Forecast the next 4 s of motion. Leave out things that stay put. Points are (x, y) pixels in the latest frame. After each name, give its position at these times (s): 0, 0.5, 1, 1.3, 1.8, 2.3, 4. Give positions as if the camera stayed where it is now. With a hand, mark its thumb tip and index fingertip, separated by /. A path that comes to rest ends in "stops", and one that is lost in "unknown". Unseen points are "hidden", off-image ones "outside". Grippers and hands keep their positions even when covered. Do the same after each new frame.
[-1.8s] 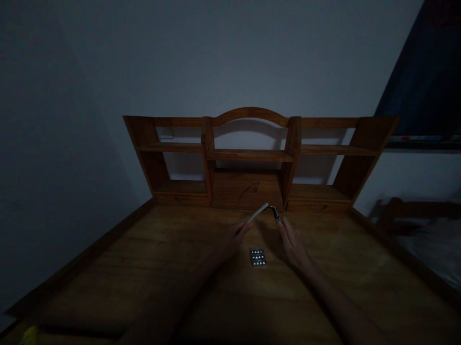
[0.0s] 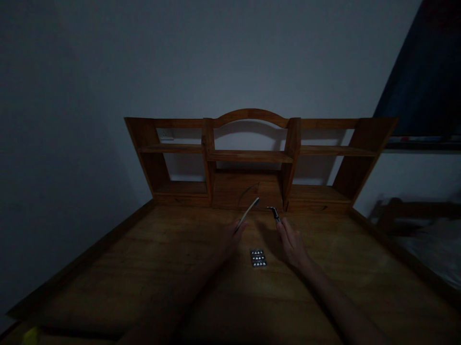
white toothbrush: (246, 213) (254, 217) stops

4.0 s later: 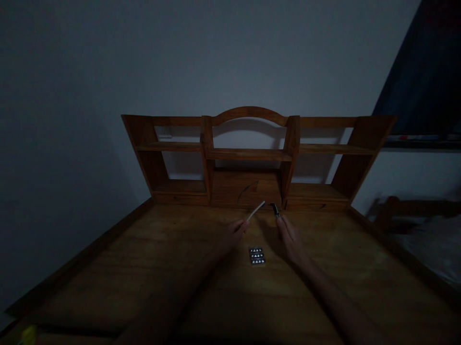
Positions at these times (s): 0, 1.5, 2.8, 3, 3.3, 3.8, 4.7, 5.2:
black and silver razor: (277, 216) (274, 224) stops

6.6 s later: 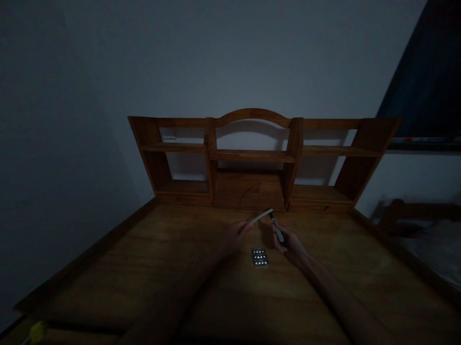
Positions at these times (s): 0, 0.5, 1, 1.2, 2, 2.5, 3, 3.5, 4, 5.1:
white toothbrush: (256, 218) (250, 214) (252, 213) (251, 214) (252, 213) (247, 210) (250, 212) (252, 216) (257, 218) (258, 218)
black and silver razor: (275, 226) (275, 224) (275, 218) (276, 218) (277, 217) (277, 216) (276, 218) (279, 223) hidden (283, 223)
right hand: (276, 222)/(273, 232) (276, 222)/(273, 232) (274, 224)/(278, 228) (274, 224)/(278, 226) (276, 224)/(278, 224) (276, 223)/(278, 224) (275, 224)/(278, 225) (285, 220)/(280, 232) unknown

